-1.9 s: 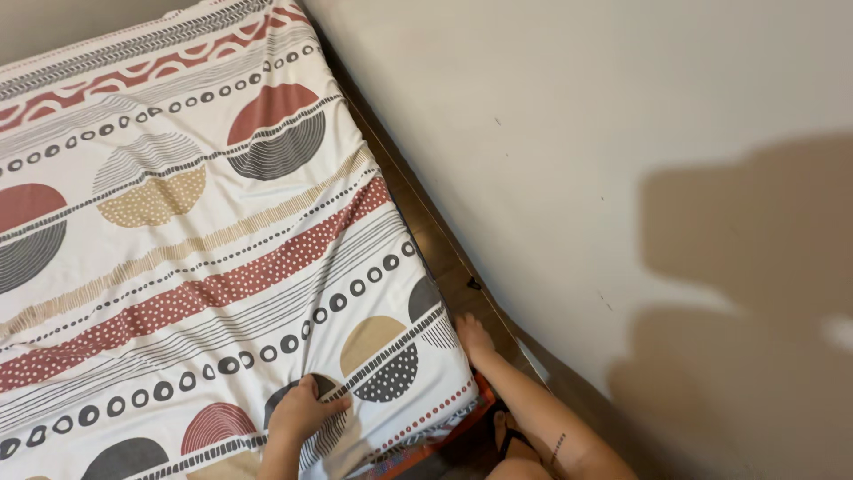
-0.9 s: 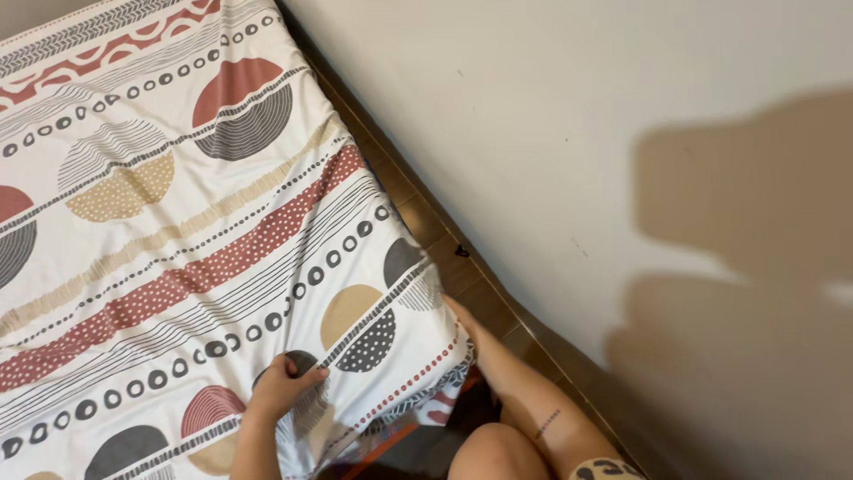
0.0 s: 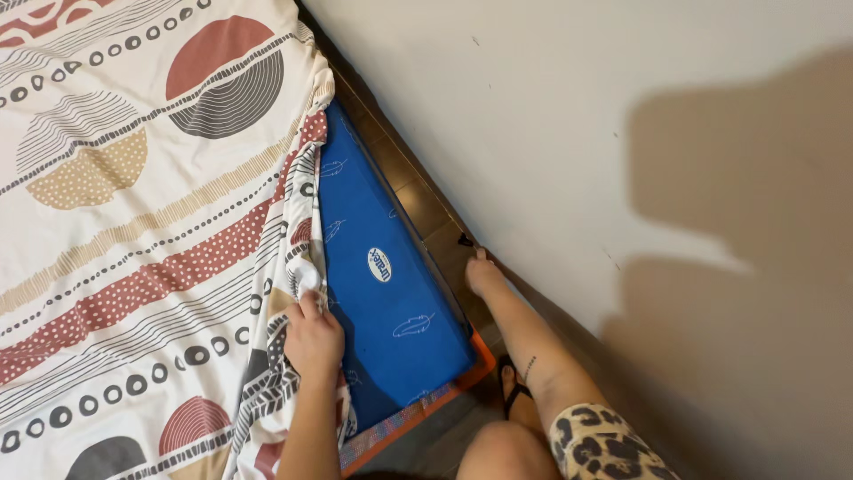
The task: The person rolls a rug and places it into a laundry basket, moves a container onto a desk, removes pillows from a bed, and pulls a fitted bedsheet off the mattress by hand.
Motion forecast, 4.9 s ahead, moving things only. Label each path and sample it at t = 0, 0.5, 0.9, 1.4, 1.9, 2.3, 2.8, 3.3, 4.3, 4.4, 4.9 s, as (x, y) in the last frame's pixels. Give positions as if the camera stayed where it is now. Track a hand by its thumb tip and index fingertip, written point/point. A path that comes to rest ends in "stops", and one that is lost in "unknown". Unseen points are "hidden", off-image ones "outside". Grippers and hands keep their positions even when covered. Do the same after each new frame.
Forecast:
patterned fitted bedsheet: (153, 227) (165, 222) (161, 221) (163, 225) (164, 224) (170, 214) (173, 184) (177, 187) (204, 280) (200, 284) (214, 298)
blue foam mattress: (380, 287) (380, 287) (380, 287) (380, 287) (380, 287) (380, 287) (380, 287) (380, 287) (414, 289) (411, 283) (409, 271)
orange-edged woven mat: (420, 411) (420, 411) (420, 411) (420, 411) (420, 411) (420, 411) (420, 411) (420, 411) (449, 412) (448, 406) (409, 422)
left hand: (324, 310)/(315, 295) (327, 310)/(319, 293) (330, 311)/(323, 294) (327, 311)/(318, 295) (328, 313)/(319, 297) (329, 311)/(320, 297) (323, 287)/(313, 271) (311, 289)/(301, 274) (439, 340)/(423, 322) (439, 341)/(423, 322) (465, 382)/(433, 328)
right hand: (480, 283)/(475, 273) (468, 272)/(472, 271) (455, 275)/(446, 258) (508, 313)/(506, 306) (456, 278)/(459, 259) (471, 280)/(473, 277) (523, 309)/(524, 302) (556, 404)/(552, 397) (507, 358)/(507, 357) (490, 363)/(498, 359) (438, 344)/(432, 340)

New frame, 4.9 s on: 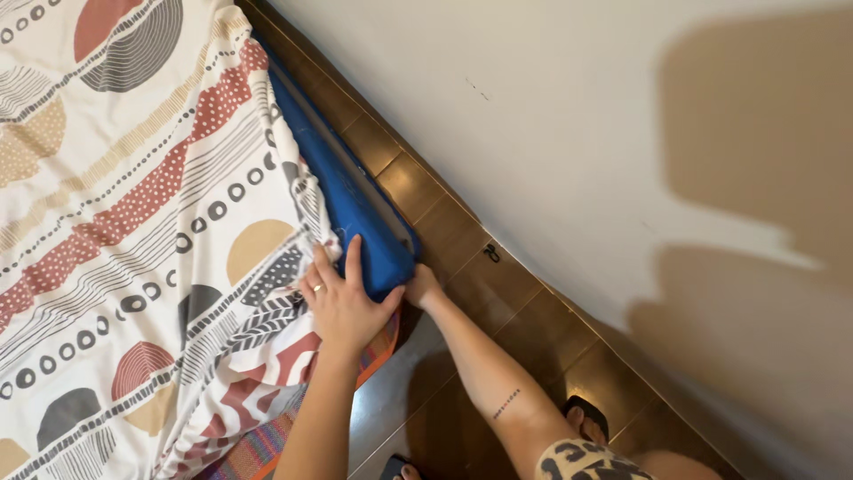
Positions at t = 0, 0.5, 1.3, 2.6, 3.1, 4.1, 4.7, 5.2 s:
patterned fitted bedsheet: (140, 240) (87, 216) stops
black hair tie: (490, 252) (490, 252) (490, 252) (490, 252) (476, 260) (565, 241) (394, 166) (353, 316)
blue foam mattress: (346, 200) (276, 227) (288, 235) (282, 219) (281, 254) stops
orange-edged woven mat: (373, 349) (306, 408) (309, 409) (280, 430) (358, 421) stops
left hand: (398, 289)/(353, 237) (406, 323)/(380, 315) (412, 299)/(407, 290) (412, 288)/(408, 276) (457, 317)/(455, 307) (507, 303)/(505, 296) (481, 312)/(522, 275) (337, 300)/(369, 275)
right hand: (404, 279)/(399, 278) (393, 270)/(392, 277) (428, 292)/(422, 263) (475, 301)/(478, 303) (479, 267)/(480, 254) (574, 250)/(592, 245) (429, 171)/(414, 172) (380, 282)/(365, 259)

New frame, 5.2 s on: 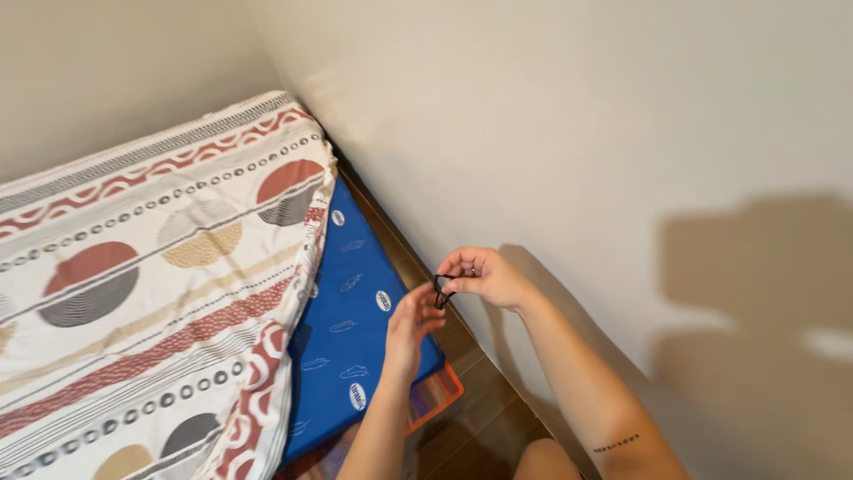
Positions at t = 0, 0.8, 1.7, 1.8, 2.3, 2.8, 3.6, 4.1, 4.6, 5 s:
black hair tie: (441, 291) outside hidden hidden hidden hidden hidden hidden hidden hidden
left hand: (416, 298)/(431, 290) (375, 477)/(377, 469) unknown
right hand: (449, 283)/(443, 271) outside/(357, 456) unknown

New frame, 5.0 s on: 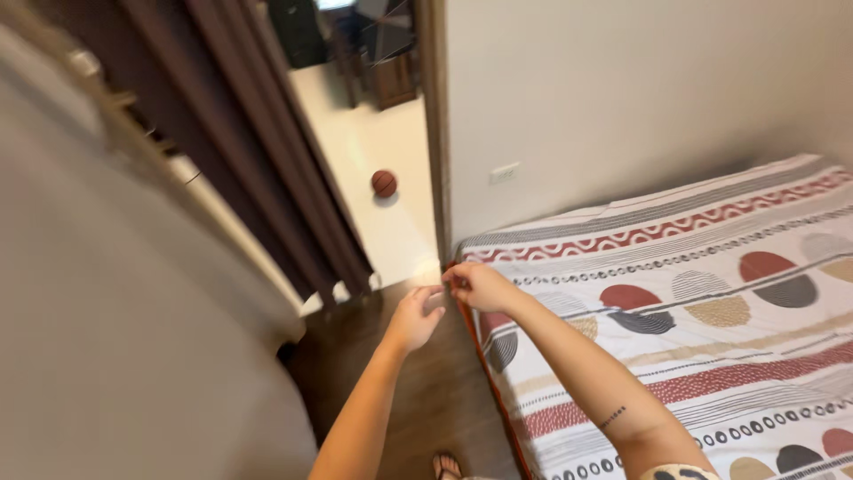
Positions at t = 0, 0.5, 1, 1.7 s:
left hand: (443, 303)/(442, 280) (484, 238)/(493, 222) (536, 210)/(552, 205) (536, 255)/(572, 249)
right hand: (456, 290)/(445, 274) (501, 230)/(501, 217) (553, 190)/(559, 181) (563, 244)/(570, 238)

